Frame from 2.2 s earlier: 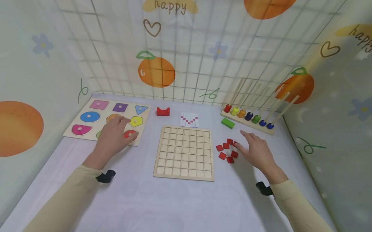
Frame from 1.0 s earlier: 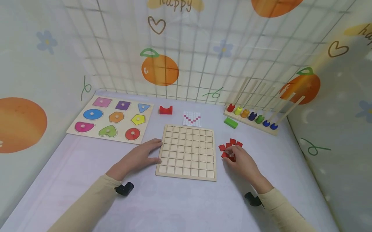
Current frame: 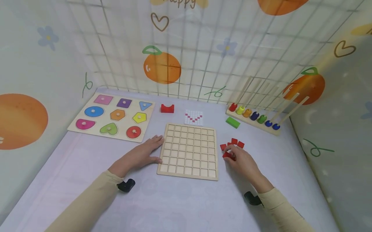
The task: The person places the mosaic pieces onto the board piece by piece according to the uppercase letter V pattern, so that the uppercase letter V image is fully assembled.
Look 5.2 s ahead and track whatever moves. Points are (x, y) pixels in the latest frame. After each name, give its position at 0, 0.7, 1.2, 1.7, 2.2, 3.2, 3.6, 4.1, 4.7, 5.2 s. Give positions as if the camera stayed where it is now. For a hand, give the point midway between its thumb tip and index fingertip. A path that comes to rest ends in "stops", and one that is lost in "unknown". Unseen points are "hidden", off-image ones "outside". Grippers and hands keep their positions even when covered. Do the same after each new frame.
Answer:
red square mosaic tile: (226, 155) (221, 152) (211, 153) (198, 155) (190, 160) (188, 162) stops
right hand: (223, 156) (219, 151) (209, 152) (196, 155) (189, 159) (187, 163) (187, 163) (186, 164) (187, 161) (192, 162)

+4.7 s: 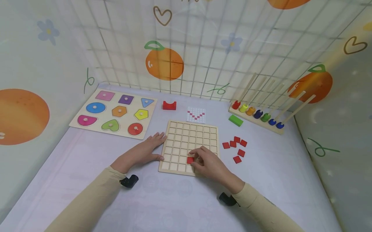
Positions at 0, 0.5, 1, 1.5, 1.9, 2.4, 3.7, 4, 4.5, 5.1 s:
red square mosaic tile: (226, 145) (226, 145) (226, 145) (226, 145) (226, 145) (225, 146) (224, 147) (224, 146) (216, 147) (201, 150)
right hand: (189, 159) (194, 160) (205, 157) (220, 149) (224, 146) (223, 147) (223, 146) (222, 146) (215, 147) (199, 151)

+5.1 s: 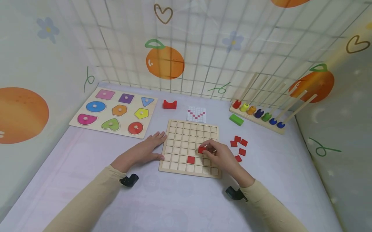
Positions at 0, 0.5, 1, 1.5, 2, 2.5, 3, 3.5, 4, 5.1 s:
red square mosaic tile: (202, 150) (190, 151) (186, 151) stops
right hand: (200, 150) (189, 151) (184, 151) (182, 152) (182, 152) (182, 151) (183, 151) (191, 152) (206, 151) (234, 159)

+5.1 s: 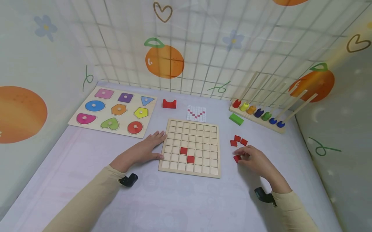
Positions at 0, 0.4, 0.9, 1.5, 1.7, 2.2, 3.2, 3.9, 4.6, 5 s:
red square mosaic tile: (237, 158) (232, 157) (227, 156) (226, 154) (226, 152) (223, 148) (205, 144) (187, 142) (180, 142) (177, 142)
right hand: (234, 158) (230, 157) (225, 157) (224, 154) (225, 153) (222, 148) (204, 144) (186, 142) (178, 142) (176, 142)

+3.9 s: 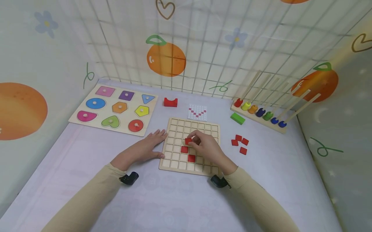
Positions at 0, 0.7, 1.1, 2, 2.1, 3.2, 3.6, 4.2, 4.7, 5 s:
red square mosaic tile: (188, 141) (181, 141) (178, 141) stops
right hand: (187, 141) (179, 141) (177, 141) (176, 141) (176, 141) (176, 142) (180, 141) (189, 145) (202, 146) (211, 145)

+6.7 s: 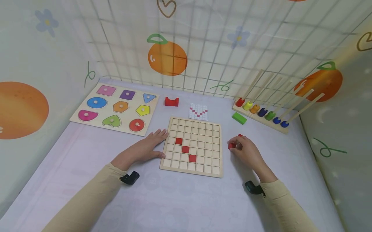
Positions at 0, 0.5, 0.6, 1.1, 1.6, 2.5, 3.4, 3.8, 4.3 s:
red square mosaic tile: (231, 146) (230, 146) (230, 146) (228, 141) (220, 139) (196, 136) (176, 134) (173, 132) (172, 133)
right hand: (229, 146) (227, 147) (227, 146) (226, 142) (219, 140) (195, 136) (175, 133) (172, 132) (172, 133)

